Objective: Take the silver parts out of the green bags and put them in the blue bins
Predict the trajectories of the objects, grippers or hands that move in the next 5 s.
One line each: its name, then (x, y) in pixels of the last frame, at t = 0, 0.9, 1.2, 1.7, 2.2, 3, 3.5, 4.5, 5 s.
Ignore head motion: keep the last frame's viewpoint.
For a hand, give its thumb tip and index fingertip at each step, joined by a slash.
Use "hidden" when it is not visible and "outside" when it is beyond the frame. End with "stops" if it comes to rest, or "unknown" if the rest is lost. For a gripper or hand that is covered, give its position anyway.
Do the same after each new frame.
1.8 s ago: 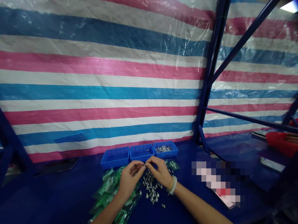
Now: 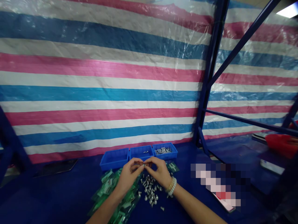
small silver metal part: (143, 166) (145, 164) (142, 149) hidden hidden hidden hidden hidden hidden
left hand: (144, 166)/(143, 163) (144, 166)/(143, 165) (142, 150)/(144, 148) (141, 176)/(146, 176) (143, 166)/(143, 164) (143, 166)/(142, 164) (144, 167)/(144, 165) (146, 167)/(147, 167) (140, 164)/(144, 160)
right hand: (146, 166)/(143, 165) (147, 164)/(144, 169) (151, 159)/(147, 162) (152, 158)/(148, 162) (151, 163)/(146, 157) (187, 157)/(191, 156) (152, 166)/(149, 159) (149, 169)/(149, 175) (155, 163)/(152, 167)

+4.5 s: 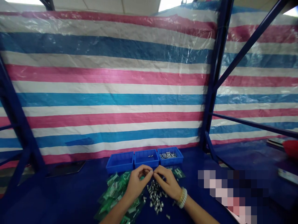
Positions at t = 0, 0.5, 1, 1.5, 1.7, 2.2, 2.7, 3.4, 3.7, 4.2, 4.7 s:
small silver metal part: hidden hidden (147, 185) (151, 177) (152, 178) (152, 176) (148, 157) hidden hidden hidden hidden
small silver metal part: hidden hidden hidden hidden hidden hidden hidden (147, 193) (149, 177) (153, 171) (153, 175)
left hand: (151, 171)/(151, 171) (145, 167)/(149, 163) (148, 185)/(148, 184) (152, 179)/(150, 177) (154, 183)/(151, 174) (152, 178)/(152, 175) (148, 160)/(151, 156) (146, 197)/(146, 197) (148, 180)/(152, 179) (152, 174)/(152, 171) (156, 181)/(152, 174)
right hand: (154, 173)/(153, 179) (160, 168)/(157, 172) (157, 172)/(154, 175) (154, 178)/(152, 178) (154, 177)/(153, 178) (153, 178)/(151, 182) (158, 171)/(154, 172) (158, 171)/(154, 173) (158, 171)/(154, 172) (157, 174)/(153, 172) (156, 174)/(154, 176)

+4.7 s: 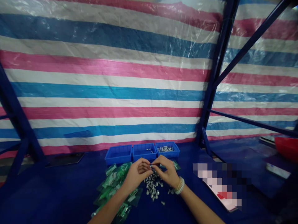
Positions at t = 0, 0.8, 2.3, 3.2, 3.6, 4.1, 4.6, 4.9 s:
small silver metal part: (151, 167) (147, 149) hidden hidden hidden hidden hidden hidden
small silver metal part: hidden hidden (150, 167) (147, 150) hidden hidden hidden hidden
left hand: (153, 172)/(150, 166) (146, 152)/(148, 148) (151, 172)/(149, 167) (147, 150)/(147, 150) (145, 161)/(148, 161) (149, 171)/(151, 174) (143, 174)/(152, 174) (143, 173)/(151, 173)

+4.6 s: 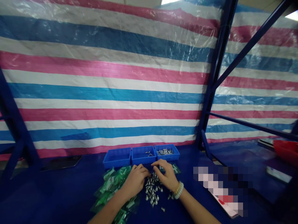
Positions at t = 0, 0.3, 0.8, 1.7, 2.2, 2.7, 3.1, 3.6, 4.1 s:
small silver metal part: hidden hidden (149, 172) (149, 168) (150, 170) (145, 162) hidden hidden hidden
small silver metal part: hidden hidden hidden hidden hidden hidden hidden (147, 178) (149, 170)
left hand: (142, 178)/(151, 179) (142, 177)/(150, 177) (144, 176)/(151, 176) (148, 170)/(148, 168) (151, 173)/(149, 170) (145, 162)/(147, 160) (143, 156)/(146, 154) (147, 179)/(149, 178) (147, 172)/(148, 170)

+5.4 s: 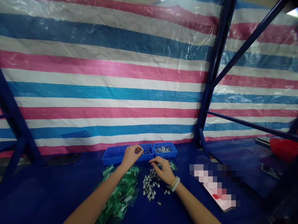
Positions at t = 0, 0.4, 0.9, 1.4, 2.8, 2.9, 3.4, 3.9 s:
small silver metal part: hidden hidden (146, 176) (147, 165) hidden hidden hidden hidden
small silver metal part: hidden hidden hidden hidden hidden hidden (145, 176) (147, 166)
left hand: (142, 151)/(143, 150) (142, 168)/(146, 165) (145, 177)/(148, 178) (146, 166)/(146, 166) (143, 151)/(145, 147) (144, 159)/(146, 156) (142, 180)/(147, 178) (146, 168)/(146, 165)

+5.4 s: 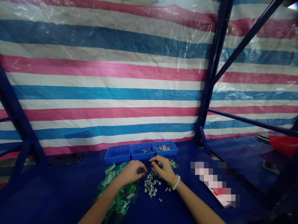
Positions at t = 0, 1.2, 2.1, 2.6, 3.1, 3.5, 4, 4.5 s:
small silver metal part: hidden hidden hidden (147, 173) (146, 161) (148, 164) (147, 161) hidden
left hand: (143, 173)/(147, 172) (149, 171)/(147, 167) (144, 156)/(146, 152) (145, 173)/(148, 173) (146, 163)/(147, 160) (150, 167)/(148, 164) (147, 161)/(147, 160) (144, 167)/(147, 167)
right hand: (153, 162)/(149, 162) (149, 167)/(149, 168) (153, 161)/(149, 162) (153, 160)/(150, 161) (151, 165)/(148, 161) (151, 164)/(149, 165) (149, 167)/(146, 168) (153, 162)/(149, 162)

